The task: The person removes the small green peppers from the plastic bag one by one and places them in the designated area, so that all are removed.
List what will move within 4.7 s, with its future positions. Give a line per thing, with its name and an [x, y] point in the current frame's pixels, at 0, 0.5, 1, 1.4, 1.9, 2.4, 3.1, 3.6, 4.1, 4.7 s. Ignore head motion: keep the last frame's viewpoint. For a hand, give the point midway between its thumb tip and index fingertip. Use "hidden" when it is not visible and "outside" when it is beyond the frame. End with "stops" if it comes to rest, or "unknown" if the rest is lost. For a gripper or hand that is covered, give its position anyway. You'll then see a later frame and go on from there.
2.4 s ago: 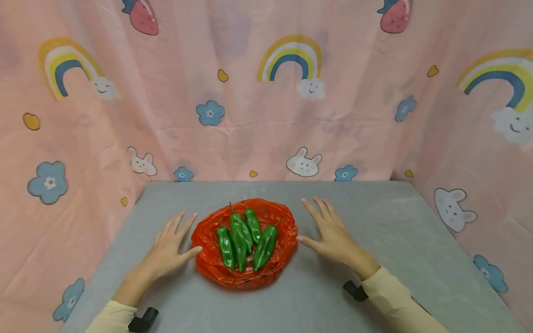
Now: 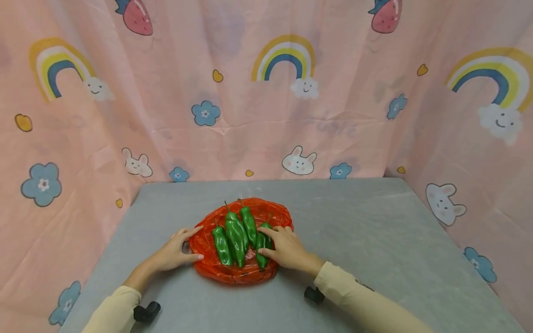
small green pepper: [263, 245] [264, 236] [269, 231] [277, 227] [288, 223] [298, 217] [314, 216] [313, 218] [307, 222] [308, 222]
right hand: [265, 239] [265, 229] [272, 222] [280, 219] [290, 216] [303, 210] [318, 205] [315, 209] [310, 213] [310, 213]

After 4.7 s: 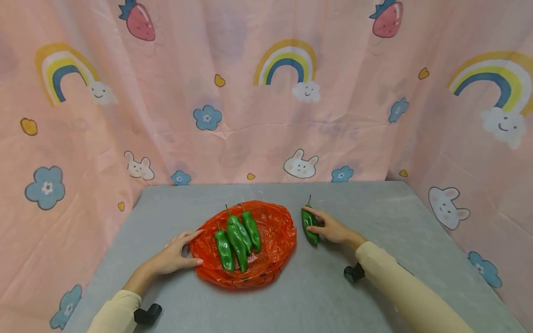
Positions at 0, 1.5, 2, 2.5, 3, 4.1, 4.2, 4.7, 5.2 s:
right hand: [312, 217] [315, 205] [302, 206] [282, 220] [267, 232] [246, 245] [244, 245] [242, 254] [242, 251]

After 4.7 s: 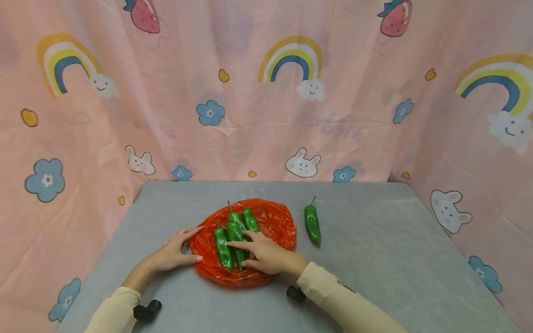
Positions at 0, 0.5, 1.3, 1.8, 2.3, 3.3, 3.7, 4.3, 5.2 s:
small green pepper: [237, 244] [238, 244] [242, 239] [249, 233] [256, 228] [278, 219] [289, 217] [306, 218] [323, 218]
right hand: [242, 252] [242, 249] [246, 245] [252, 239] [261, 234] [281, 218] [292, 215] [309, 215] [327, 215]

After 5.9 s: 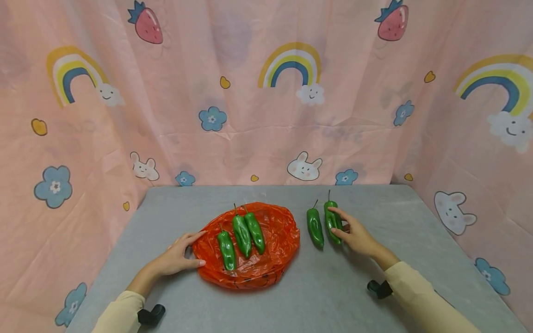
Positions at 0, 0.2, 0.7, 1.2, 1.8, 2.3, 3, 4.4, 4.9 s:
right hand: [336, 218] [336, 219] [335, 221] [334, 223] [338, 222] [341, 216] [329, 212] [268, 237] [261, 236]

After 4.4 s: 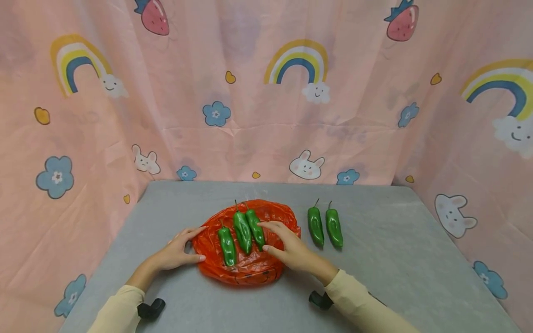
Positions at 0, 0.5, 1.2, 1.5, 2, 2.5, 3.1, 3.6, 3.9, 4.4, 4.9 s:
small green pepper: [256, 228] [256, 228] [258, 228] [258, 227] [264, 220] [270, 219] [280, 221] [293, 221] [301, 220] [317, 221] [334, 222]
right hand: [269, 234] [262, 233] [263, 233] [264, 230] [270, 221] [273, 218] [285, 221] [295, 222] [303, 222] [320, 223] [338, 220]

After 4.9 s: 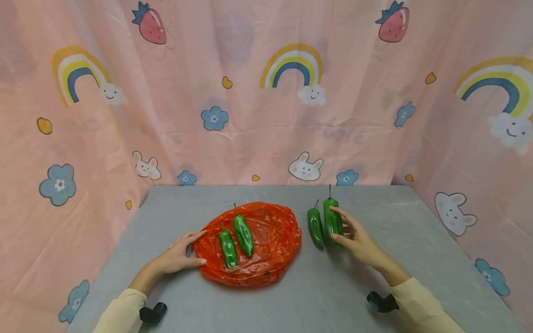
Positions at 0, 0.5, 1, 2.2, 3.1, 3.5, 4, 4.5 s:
small green pepper: [333, 222] [350, 222] [354, 228] stops
right hand: [337, 221] [354, 218] [359, 224] [358, 223] [361, 218] [354, 215] [335, 220] [317, 223]

